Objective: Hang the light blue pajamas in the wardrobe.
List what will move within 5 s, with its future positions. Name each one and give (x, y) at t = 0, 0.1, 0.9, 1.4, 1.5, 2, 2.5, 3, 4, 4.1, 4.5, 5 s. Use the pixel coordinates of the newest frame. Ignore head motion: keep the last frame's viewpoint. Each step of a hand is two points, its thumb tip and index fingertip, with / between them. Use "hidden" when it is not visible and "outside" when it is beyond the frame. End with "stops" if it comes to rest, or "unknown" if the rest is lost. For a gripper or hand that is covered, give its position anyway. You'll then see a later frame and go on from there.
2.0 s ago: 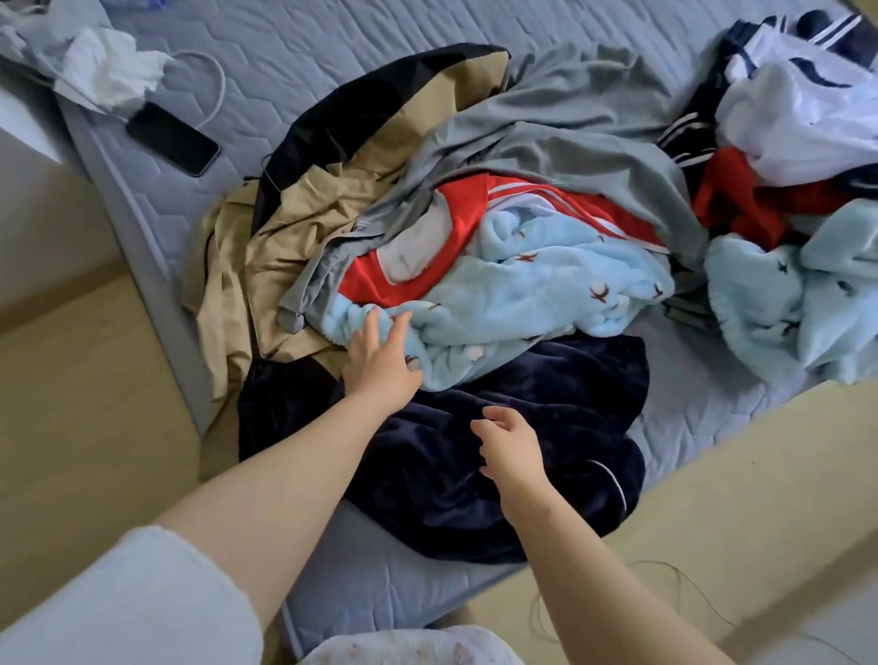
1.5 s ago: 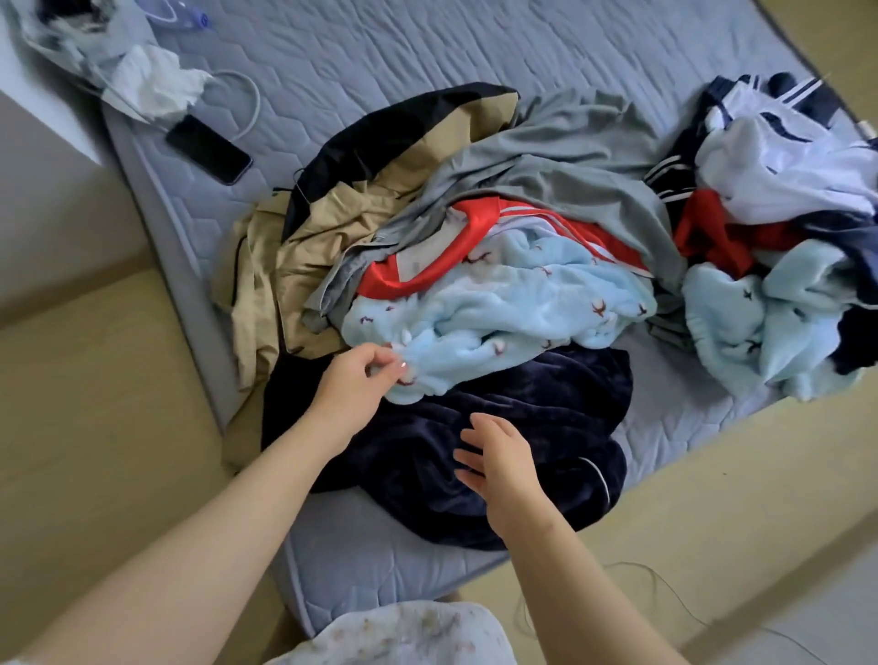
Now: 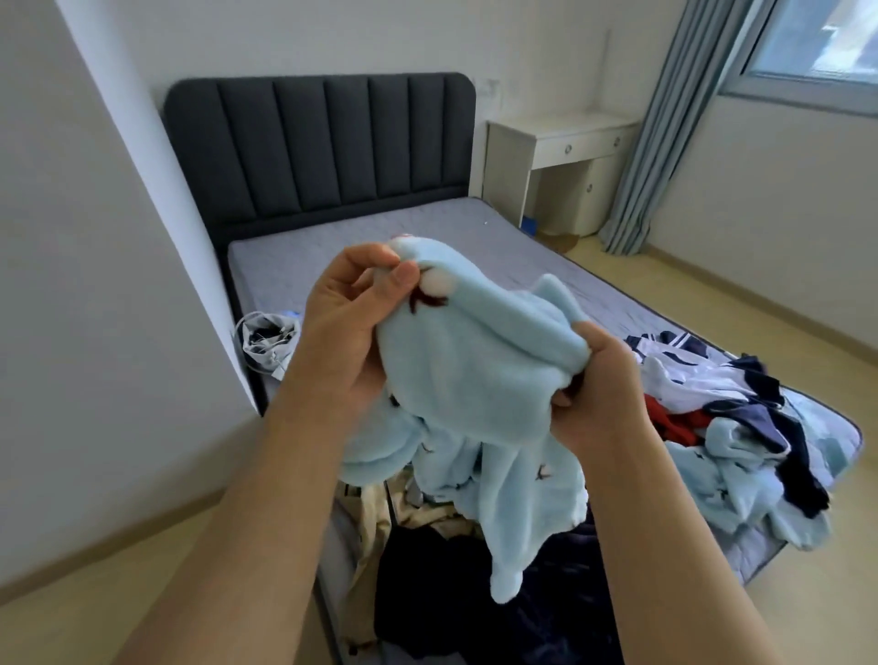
light blue fleece pajama top with penguin print: (473, 404) (471, 409) (441, 515) (477, 477) (482, 484) (469, 512) (483, 484) (486, 480) (474, 542) (477, 551) (460, 611) outside
left hand: (414, 269)/(399, 267) (405, 270)/(391, 264) (405, 439)/(424, 408) (426, 427)/(456, 447) (442, 448)/(451, 451) (438, 342)/(457, 357) (452, 391)/(459, 368) (467, 341)/(483, 364) (451, 392)/(453, 410) (429, 396)/(418, 401) (332, 483)/(332, 470) outside
right hand: (548, 346)/(547, 330) (547, 341)/(538, 318) (494, 440)/(482, 436) (545, 367)/(526, 357) (544, 374)/(529, 365) (436, 412)/(461, 355) (532, 333)/(502, 346) (465, 396)/(481, 350) (457, 492)/(446, 472) (463, 505)/(451, 486) (434, 501)/(423, 504) (224, 627)/outside

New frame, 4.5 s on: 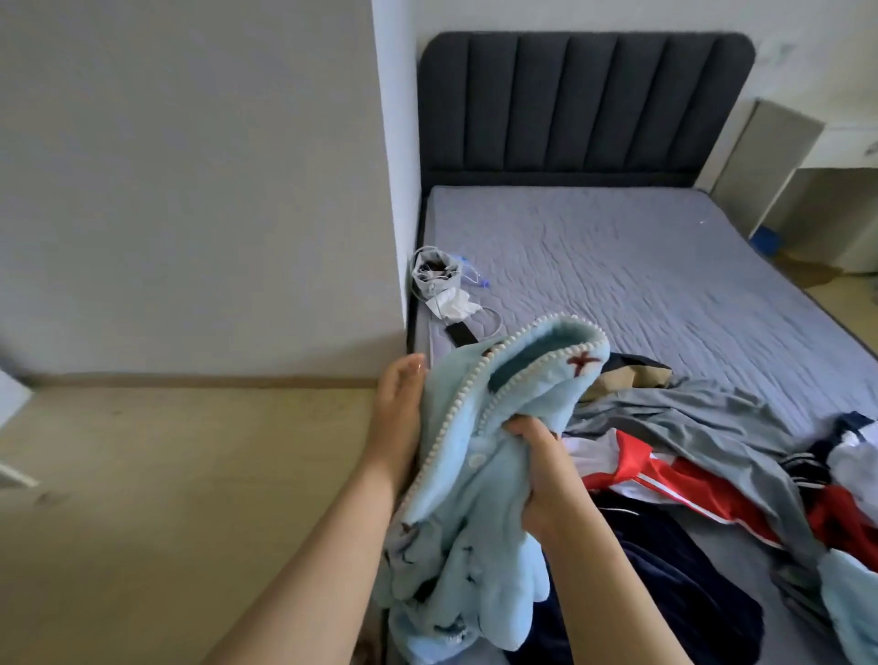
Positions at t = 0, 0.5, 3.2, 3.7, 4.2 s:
light blue fleece pajama top with penguin print: (473, 494) (316, 499) outside outside outside
left hand: (422, 364)/(427, 357) (285, 489)/(276, 446) unknown
right hand: (496, 418)/(486, 416) (316, 400)/(285, 417) outside outside outside

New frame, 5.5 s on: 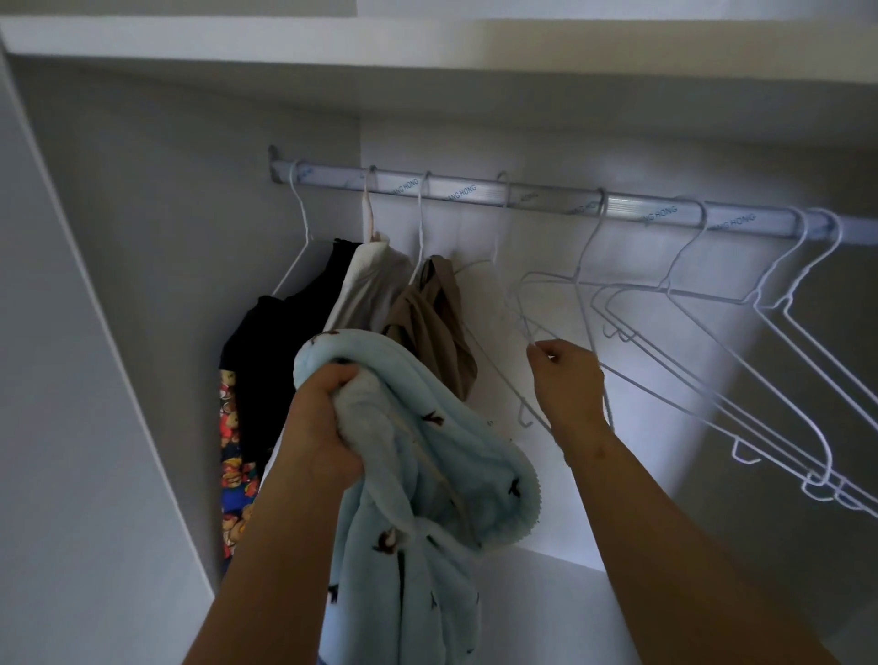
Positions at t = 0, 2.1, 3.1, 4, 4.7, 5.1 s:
light blue fleece pajama top with penguin print: (409, 494) hidden outside outside outside hidden
white wire hanger: (505, 336) hidden outside outside hidden hidden
left hand: (356, 362)/(377, 365) outside outside unknown
right hand: (536, 343)/(524, 348) outside unknown

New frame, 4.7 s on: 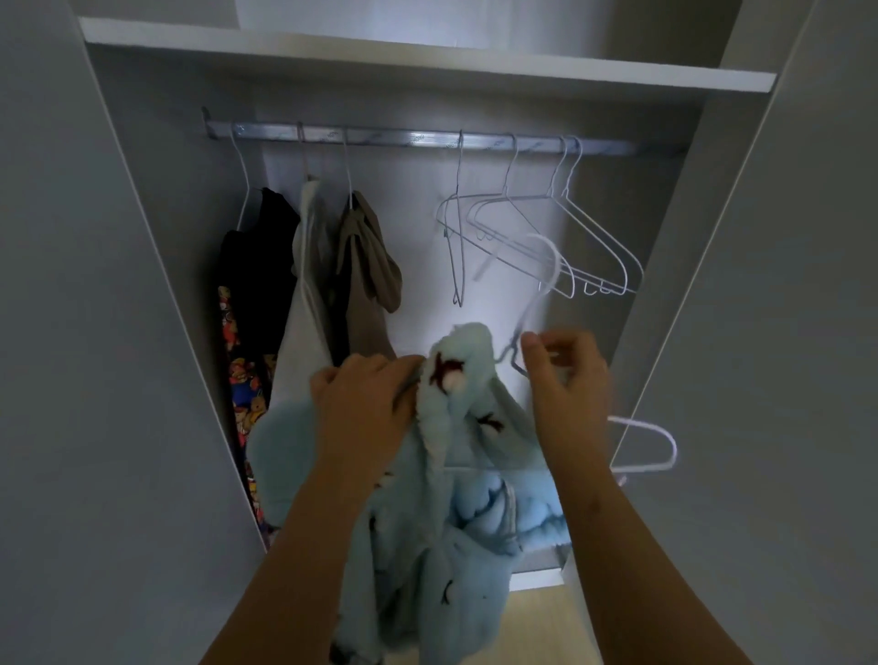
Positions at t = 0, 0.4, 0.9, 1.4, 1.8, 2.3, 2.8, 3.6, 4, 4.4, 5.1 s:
light blue fleece pajama top with penguin print: (418, 507) (351, 487) (302, 477) (307, 463) (343, 490) (367, 499) (368, 498) (367, 528) (362, 538) (372, 502) (421, 523)
white wire hanger: (508, 432) (436, 362) (412, 356) (370, 342) (352, 374) (369, 390) (365, 403) (357, 431) (389, 423) (371, 368) (448, 387)
left hand: (419, 376)/(418, 378) (345, 320)/(336, 305) (303, 325)/(303, 311) (246, 319)/(249, 309) (242, 364)/(244, 370) (272, 379)/(292, 379) (274, 393)/(293, 403) (276, 418)/(293, 430) (337, 414)/(352, 431) (324, 359)/(327, 365) (347, 417)/(365, 396)
right hand: (528, 327)/(537, 348) (487, 449)/(493, 448) (396, 474)/(406, 483) (415, 429)/(394, 436) (513, 407)/(489, 419) (516, 362)/(491, 368) (605, 367)/(553, 391) (529, 415)/(524, 423) (507, 400)/(532, 351) (443, 410)/(434, 421) (482, 353)/(489, 378)

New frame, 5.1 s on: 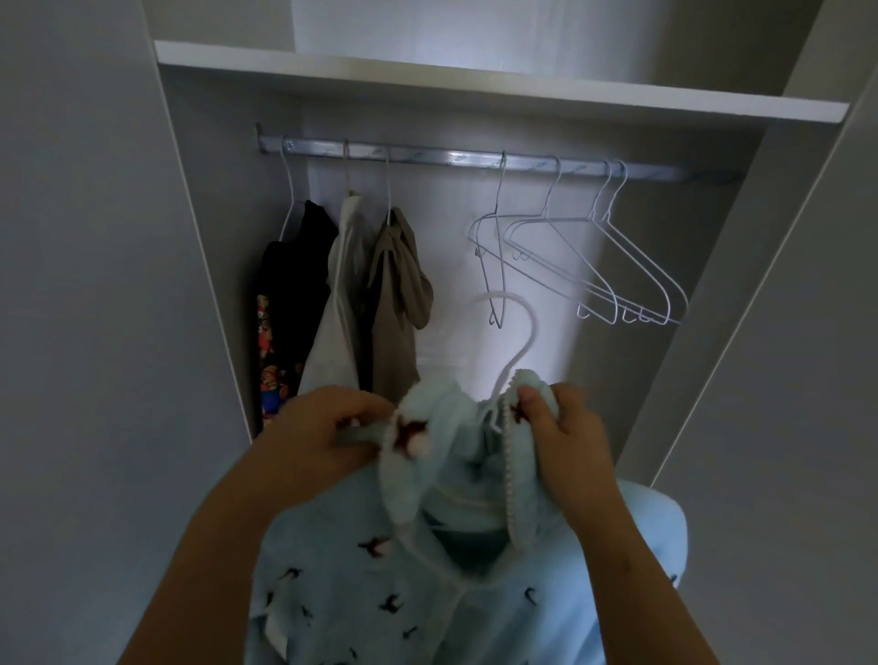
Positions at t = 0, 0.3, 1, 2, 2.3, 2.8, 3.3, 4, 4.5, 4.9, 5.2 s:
light blue fleece pajama top with penguin print: (453, 562) (469, 566) (482, 587) (472, 572) (541, 588) (555, 540) (460, 366) (443, 309) (436, 322) stops
white wire hanger: (487, 418) (489, 436) (506, 460) (516, 427) (582, 432) (557, 409) (463, 254) (437, 201) stops
left hand: (382, 442)/(402, 422) (440, 475)/(447, 405) (474, 424)/(460, 429) (451, 359)/(441, 383) (461, 397)/(474, 391) (469, 398)/(482, 397) (404, 276)/(412, 270) (389, 249)/(392, 240) (391, 282)/(396, 265) (411, 344)/(405, 331) (438, 418)/(442, 413)
right hand: (523, 384)/(529, 411) (535, 382)/(539, 412) (550, 407)/(557, 438) (552, 417)/(561, 477) (621, 442)/(616, 489) (584, 448)/(571, 468) (466, 306)/(456, 298) (437, 233)/(441, 233) (429, 277)/(438, 265) (439, 341)/(442, 331) (461, 421)/(459, 417)

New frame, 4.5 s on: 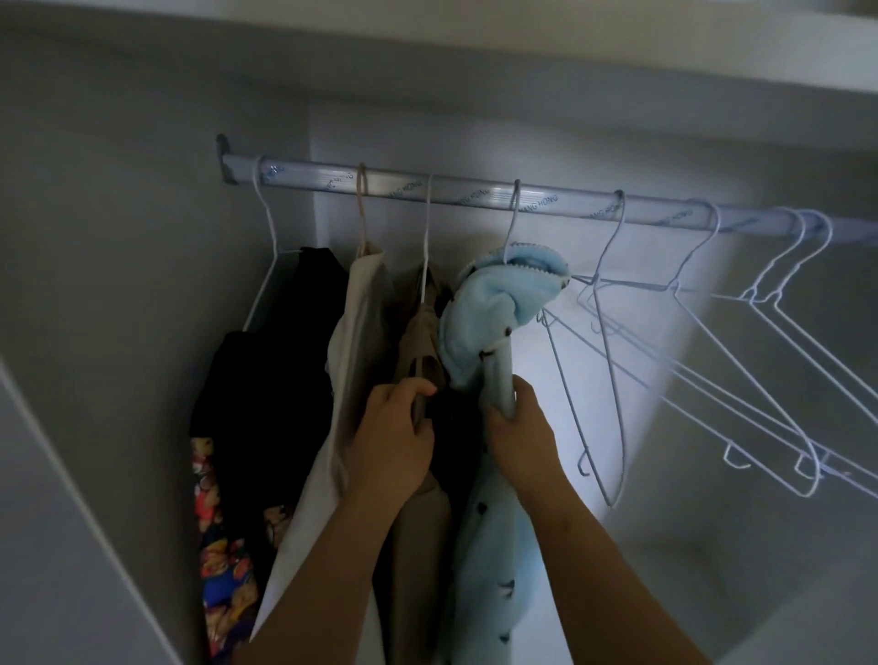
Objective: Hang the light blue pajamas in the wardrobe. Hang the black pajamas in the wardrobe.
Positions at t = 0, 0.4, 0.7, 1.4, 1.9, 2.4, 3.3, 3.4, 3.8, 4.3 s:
light blue fleece pajama top with penguin print: (494, 466) (493, 490) (493, 490) (493, 490) hidden hidden hidden hidden hidden hidden
left hand: (425, 410)/(434, 378) (458, 554)/(447, 518) outside unknown
right hand: (489, 402)/(501, 372) (510, 548)/(511, 510) outside unknown

